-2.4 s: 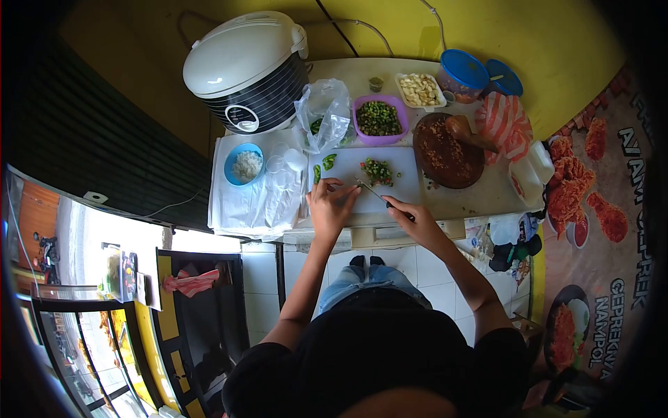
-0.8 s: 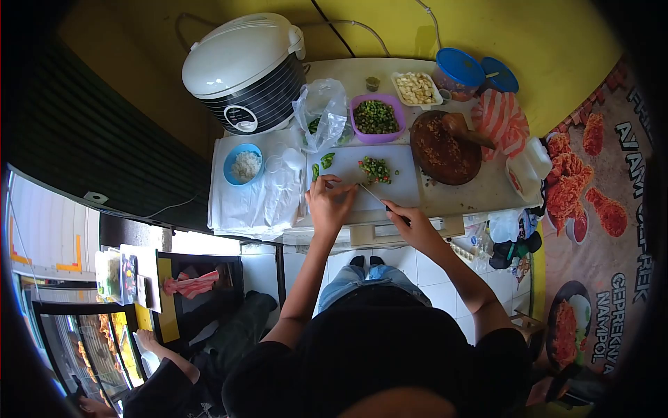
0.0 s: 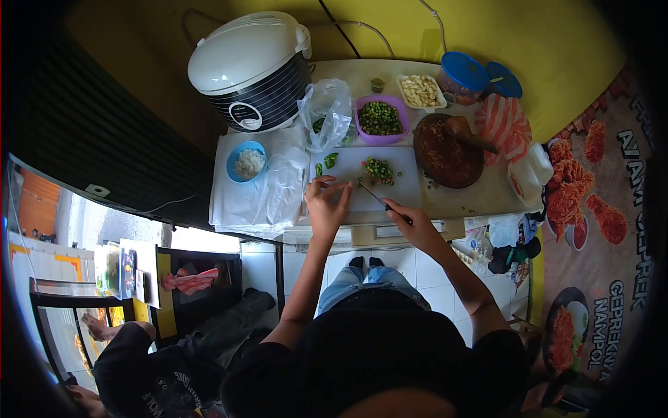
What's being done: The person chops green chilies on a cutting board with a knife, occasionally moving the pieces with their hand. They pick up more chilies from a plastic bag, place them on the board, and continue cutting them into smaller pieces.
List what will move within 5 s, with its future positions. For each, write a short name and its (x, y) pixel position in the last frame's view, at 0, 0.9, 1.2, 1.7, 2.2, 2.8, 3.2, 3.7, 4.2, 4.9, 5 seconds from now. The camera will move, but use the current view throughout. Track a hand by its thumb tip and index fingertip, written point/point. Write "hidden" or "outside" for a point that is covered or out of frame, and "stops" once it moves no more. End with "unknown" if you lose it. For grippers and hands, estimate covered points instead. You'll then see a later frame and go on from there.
green chili: (331, 159) (331, 159) (331, 159) (331, 159) (331, 159) (330, 157) (330, 158) (346, 166) (339, 171) (340, 163) (348, 173)
left hand: (351, 189)/(346, 183) (356, 191)/(352, 187) (356, 191)/(352, 188) (355, 190)/(351, 186) (355, 186)/(350, 182) (326, 164)/(321, 163) (335, 159)/(329, 156) (348, 171)/(345, 166) (341, 168)/(339, 165) (342, 168)/(340, 163) (351, 178)/(348, 173)
right hand: (388, 214)/(382, 199) (390, 213)/(385, 199) (391, 212)/(384, 198) (388, 206)/(382, 196) (396, 211)/(391, 197) (396, 202)/(390, 188) (395, 203)/(388, 189) (396, 206)/(391, 191) stops

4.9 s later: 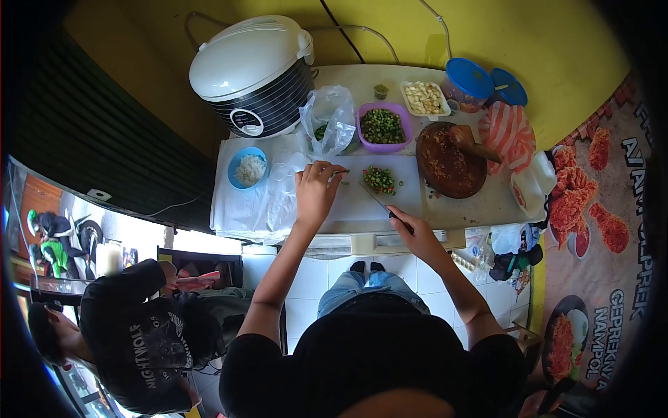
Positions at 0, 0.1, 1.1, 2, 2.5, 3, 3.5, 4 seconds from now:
green chili: (341, 171) (348, 182) (353, 196) stops
left hand: (342, 177)/(340, 172) (352, 188)/(349, 182) (360, 204)/(356, 198) stops

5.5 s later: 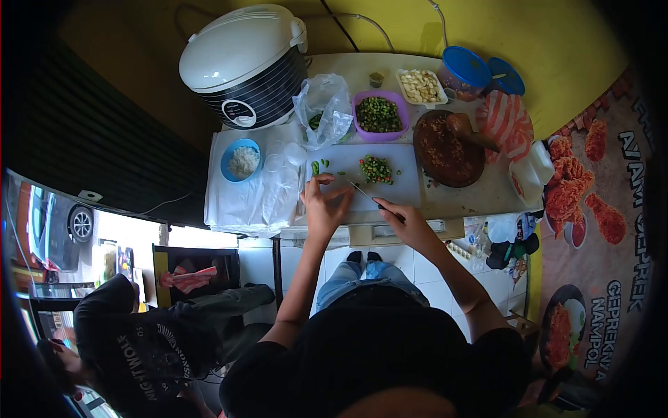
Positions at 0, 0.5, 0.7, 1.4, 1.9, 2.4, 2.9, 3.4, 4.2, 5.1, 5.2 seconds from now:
left hand: (349, 195)/(347, 190) (351, 198)/(349, 193) (352, 196)/(349, 191) (351, 194)/(347, 190) (348, 194)/(345, 190) (348, 193)/(344, 188) (332, 177)/(330, 168) (344, 182)/(343, 177) (355, 185)/(343, 182) (352, 193)/(347, 189) (351, 193)/(348, 189)

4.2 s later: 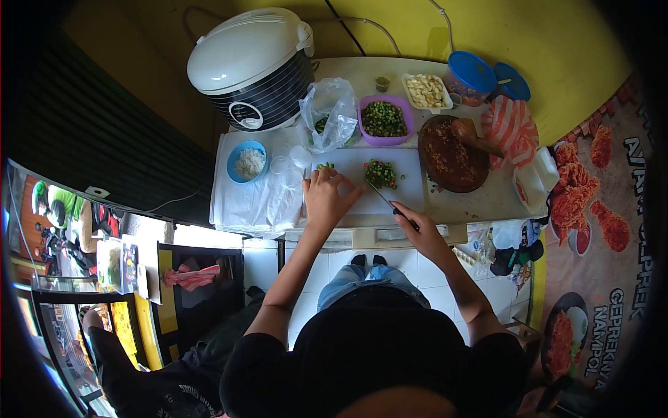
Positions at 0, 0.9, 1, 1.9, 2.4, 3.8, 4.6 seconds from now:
black-handled knife: (392, 207) (387, 213) (387, 213) (386, 210) (392, 212) hidden (392, 222)
left hand: (359, 189)/(348, 185) (356, 196)/(351, 193) (355, 196)/(352, 192) (350, 197)/(347, 192) (354, 194)/(348, 190) (358, 186)/(352, 182) (346, 195)/(341, 191)

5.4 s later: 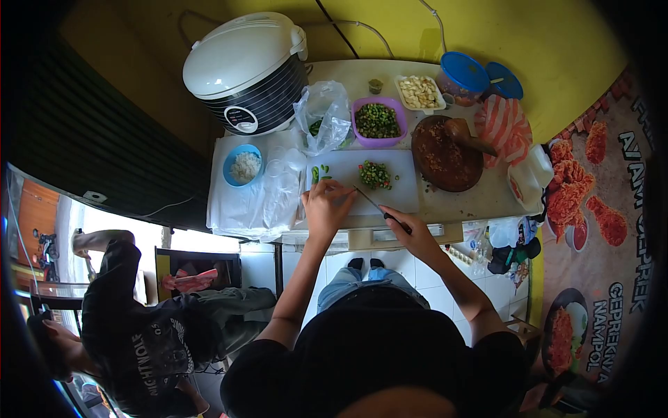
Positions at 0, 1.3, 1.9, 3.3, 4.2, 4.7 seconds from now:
black-handled knife: (383, 212) (380, 209) (380, 194) (376, 201) (385, 209) (380, 210)
left hand: (353, 196)/(348, 192) (324, 180)/(325, 174) (331, 186)/(330, 183) (353, 194)/(350, 190) stops
right hand: (388, 223)/(381, 207) (387, 219)/(380, 202) (387, 207)/(380, 192) (381, 214)/(372, 195) (389, 220)/(381, 205) (385, 221)/(377, 203)

